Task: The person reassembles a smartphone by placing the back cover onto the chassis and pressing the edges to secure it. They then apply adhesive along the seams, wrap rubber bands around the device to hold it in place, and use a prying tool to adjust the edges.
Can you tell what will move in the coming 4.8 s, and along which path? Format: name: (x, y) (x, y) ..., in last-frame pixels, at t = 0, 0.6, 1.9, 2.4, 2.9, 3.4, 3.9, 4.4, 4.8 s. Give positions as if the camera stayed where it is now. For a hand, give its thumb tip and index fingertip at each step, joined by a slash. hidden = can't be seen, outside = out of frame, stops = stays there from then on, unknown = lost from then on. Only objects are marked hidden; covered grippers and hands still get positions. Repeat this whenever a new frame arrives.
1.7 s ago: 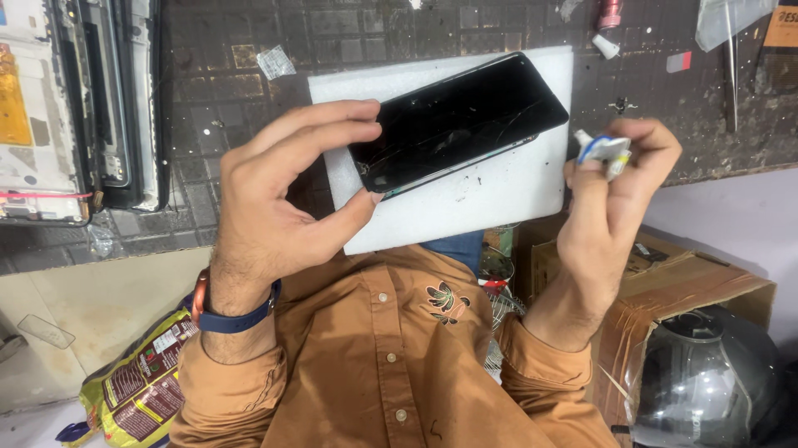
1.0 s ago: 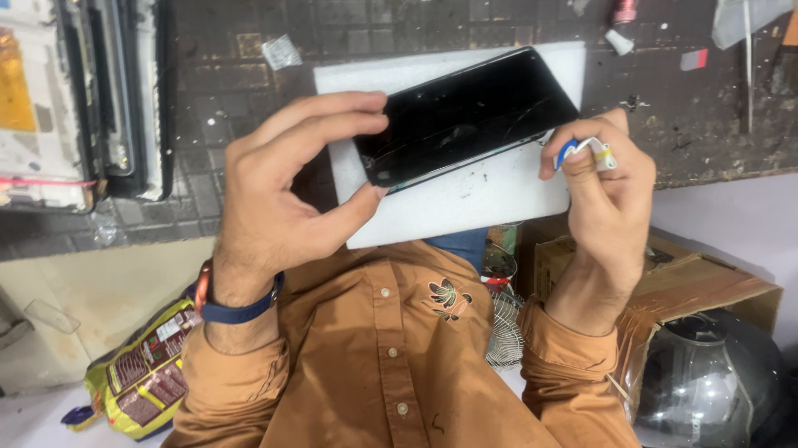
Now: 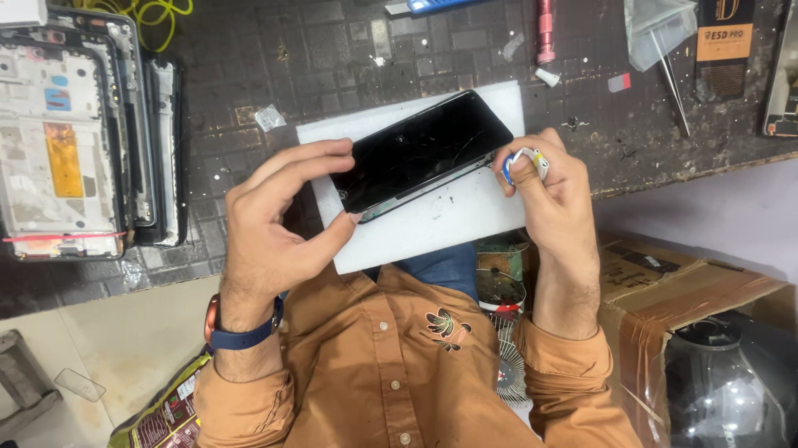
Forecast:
blue and white glue tube: (524, 164) (520, 164) (532, 159) (533, 158) (535, 157) (535, 152) (532, 154) (540, 156) (554, 156)
right hand: (509, 154)/(497, 171) (509, 153)/(492, 170) (518, 146)/(503, 158) (519, 144)/(506, 154) (523, 142)/(508, 156) (527, 140)/(510, 148) (523, 140)/(509, 146) (534, 141)/(516, 153) (548, 149)/(537, 142)

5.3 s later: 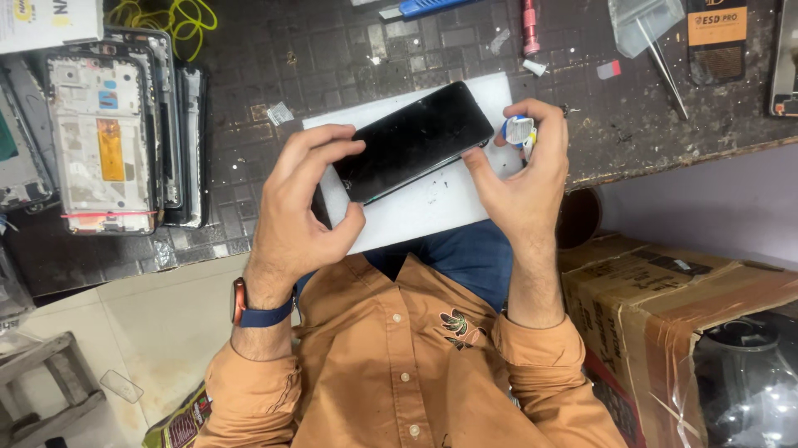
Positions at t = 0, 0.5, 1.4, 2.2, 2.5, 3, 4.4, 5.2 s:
black smartphone with cracked screen: (414, 143) (426, 145) (439, 130) (423, 126) (420, 126) (417, 131) (416, 136) (428, 129)
blue and white glue tube: (520, 132) (518, 135) (528, 130) (541, 201) (471, 216) (474, 214) (490, 175) (516, 140)
white foam pad: (419, 163) (419, 163) (419, 163) (419, 163) (419, 163) (419, 163) (423, 148) (433, 149)
left hand: (350, 201)/(358, 147) (442, 182)/(416, 101) (465, 146)/(412, 73) (443, 90)/(391, 126) (443, 91)/(357, 85) (429, 97)/(364, 102) (372, 222)/(343, 160) (385, 227)/(371, 226)
right hand: (471, 150)/(511, 113) (469, 137)/(514, 113) (495, 141)/(524, 111) (499, 179)/(540, 167) (412, 216)/(460, 192) (422, 205)/(462, 187) (449, 184)/(471, 143) (465, 182)/(488, 120)

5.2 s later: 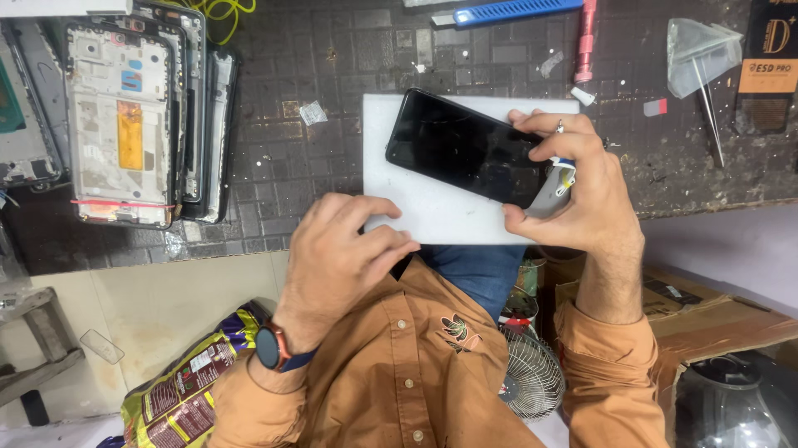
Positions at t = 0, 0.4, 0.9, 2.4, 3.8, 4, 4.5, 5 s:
blue and white glue tube: (564, 175) (573, 171) (572, 171) (567, 171) (566, 183) (566, 178) (596, 197) (436, 243)
left hand: (410, 248)/(395, 245) (407, 233)/(388, 210) (405, 96)/(411, 76) (403, 118)/(402, 120) (404, 174)/(389, 67) (404, 165)/(377, 58) (400, 130)/(381, 56) (387, 130)/(379, 56)
right hand: (499, 208)/(538, 151) (509, 205)/(551, 146) (505, 196)/(549, 144) (499, 198)/(543, 151) (496, 193)/(544, 161) (510, 189)/(551, 154) (585, 175)/(582, 170) (437, 233)/(419, 221)

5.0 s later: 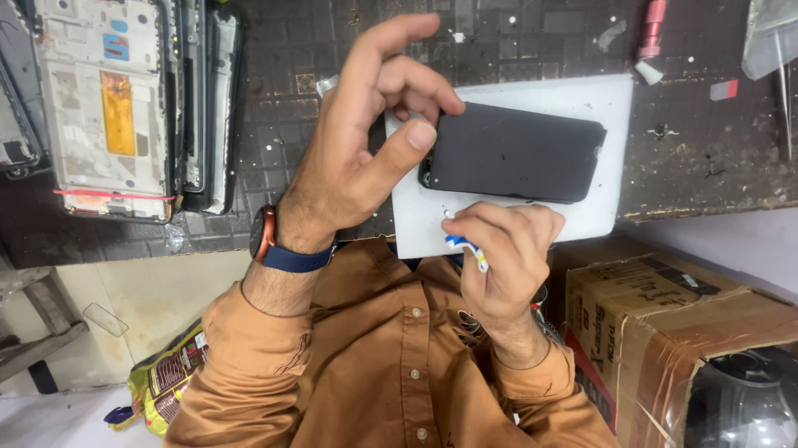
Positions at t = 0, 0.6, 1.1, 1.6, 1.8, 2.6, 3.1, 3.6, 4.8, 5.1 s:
blue and white glue tube: (466, 246) (464, 230) (466, 228) (470, 229) (474, 228) (485, 229) (492, 230) (501, 231) (524, 229) (526, 231)
left hand: (432, 128)/(420, 28) (435, 138)/(417, 29) (444, 140)/(416, 26) (448, 139)/(415, 24) stops
right hand: (466, 234)/(449, 222) (464, 225)/(446, 206) (469, 222)/(449, 207) (473, 226)/(454, 210) (477, 227)/(457, 208) (488, 227)/(468, 210) (496, 228)/(476, 210) (500, 224)/(483, 212) (519, 221)/(508, 215) (521, 218)/(510, 216)

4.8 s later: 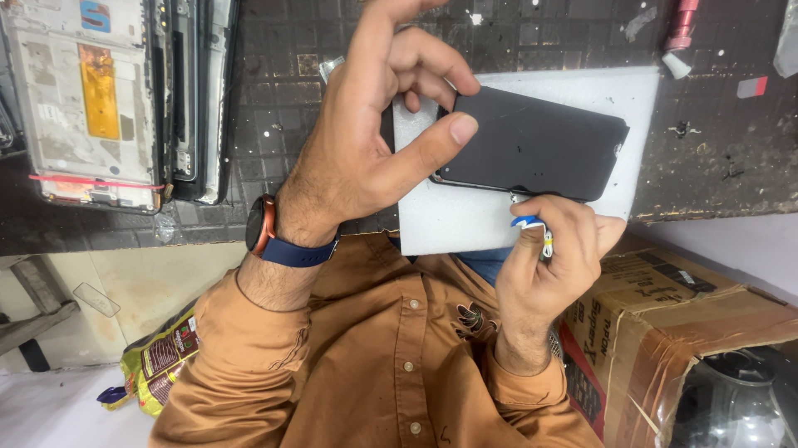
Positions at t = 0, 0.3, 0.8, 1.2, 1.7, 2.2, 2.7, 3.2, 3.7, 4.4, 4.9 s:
blue and white glue tube: (534, 228) (539, 230) (548, 230) (560, 230) (569, 231) (576, 230) (582, 231) (584, 233) (595, 231) (610, 231) (622, 231)
left hand: (461, 127)/(426, 4) (461, 125)/(426, 2) (461, 123)/outside (462, 120)/outside (460, 120)/outside (457, 121)/outside (457, 120)/outside (457, 120)/(420, 6) (458, 119)/(418, 1) (455, 118)/(419, 5) (456, 111)/(427, 17)
right hand: (529, 218)/(519, 212) (531, 215)/(520, 214) (542, 221)/(526, 215) (548, 214)/(534, 215) (559, 211)/(542, 218) (564, 209)/(549, 217) (571, 209)/(555, 219) (573, 208)/(556, 220) (582, 210)/(564, 223) (592, 208)/(575, 220) (601, 207)/(585, 220)

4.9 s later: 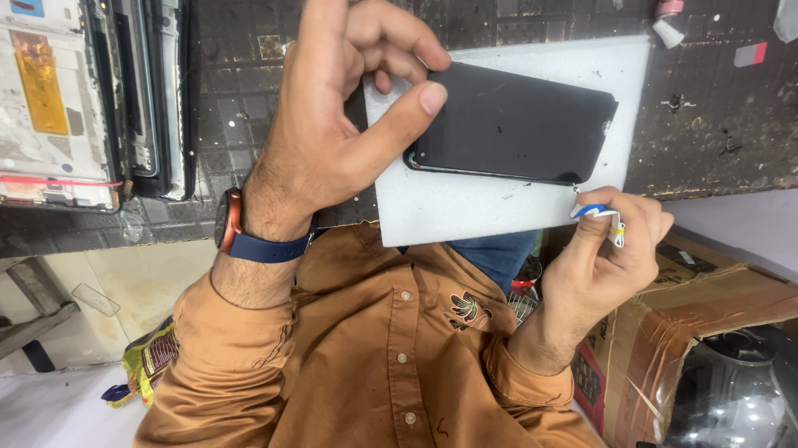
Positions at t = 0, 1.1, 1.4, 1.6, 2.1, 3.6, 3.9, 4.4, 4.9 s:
black smartphone with cracked screen: (511, 124) (510, 125) (512, 125) (513, 125) (503, 127) (500, 127) (496, 126) (501, 127) (538, 102)
blue and white glue tube: (601, 215) (617, 213) (618, 207) (620, 205) (659, 194) (668, 126) stops
left hand: (425, 92)/outside (416, 82)/(387, 14) (415, 81)/(393, 14) (415, 81)/(395, 20) (415, 89)/outside (430, 105)/(443, 58) (442, 108)/(453, 67) (446, 119)/(469, 62) (472, 132)/(536, 53)
right hand: (591, 189)/(576, 203) (613, 190)/(593, 198) (616, 185)/(592, 195) (617, 183)/(593, 193) (667, 182)/(664, 167) (519, 189)/(565, 127) (522, 182)/(564, 112) (533, 184)/(579, 98) (544, 177)/(602, 78)

